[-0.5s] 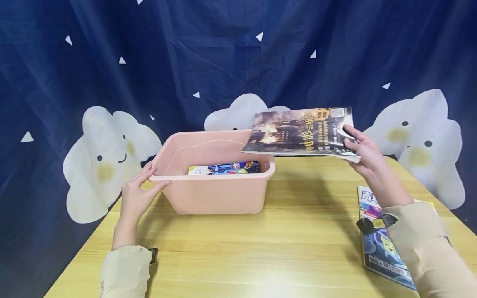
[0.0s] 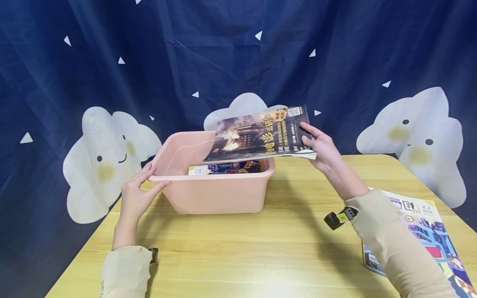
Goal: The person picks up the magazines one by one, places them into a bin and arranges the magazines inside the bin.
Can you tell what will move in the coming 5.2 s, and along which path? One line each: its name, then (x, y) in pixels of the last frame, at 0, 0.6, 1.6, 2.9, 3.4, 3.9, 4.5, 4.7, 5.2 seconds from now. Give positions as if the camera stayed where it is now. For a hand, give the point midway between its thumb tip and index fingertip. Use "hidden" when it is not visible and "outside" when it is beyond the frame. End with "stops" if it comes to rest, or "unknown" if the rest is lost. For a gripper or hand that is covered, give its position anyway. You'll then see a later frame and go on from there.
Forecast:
dark magazine with gold lettering: (261, 136) (236, 145) (217, 150) (223, 169) stops
right hand: (303, 128) (271, 132) (242, 137) (252, 140) (264, 143) (282, 151) (310, 161) (318, 164) (333, 172)

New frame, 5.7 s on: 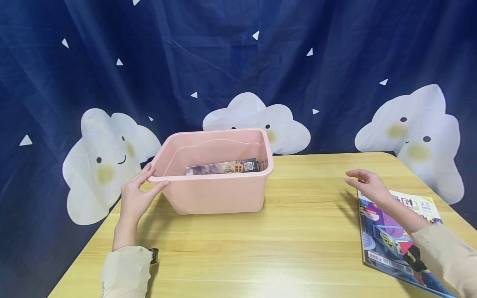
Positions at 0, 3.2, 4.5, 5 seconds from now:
colorful blue and purple cartoon magazine: (404, 238) (376, 235) hidden hidden
right hand: (347, 177) (388, 203) unknown

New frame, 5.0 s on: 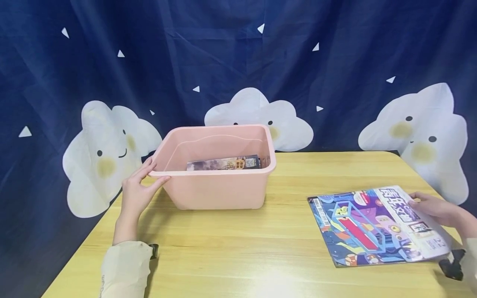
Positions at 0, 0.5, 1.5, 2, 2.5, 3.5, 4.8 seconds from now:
colorful blue and purple cartoon magazine: hidden (366, 199) hidden hidden hidden (259, 137) (223, 140)

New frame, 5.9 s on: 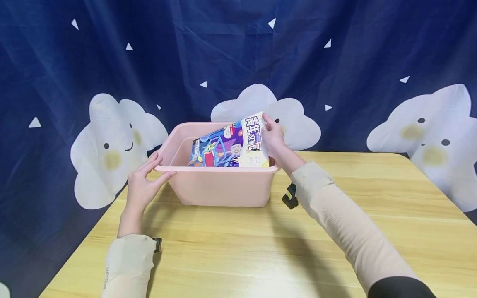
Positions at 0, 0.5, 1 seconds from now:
colorful blue and purple cartoon magazine: (227, 149) (228, 152) (229, 162)
right hand: (262, 120) (255, 128) unknown

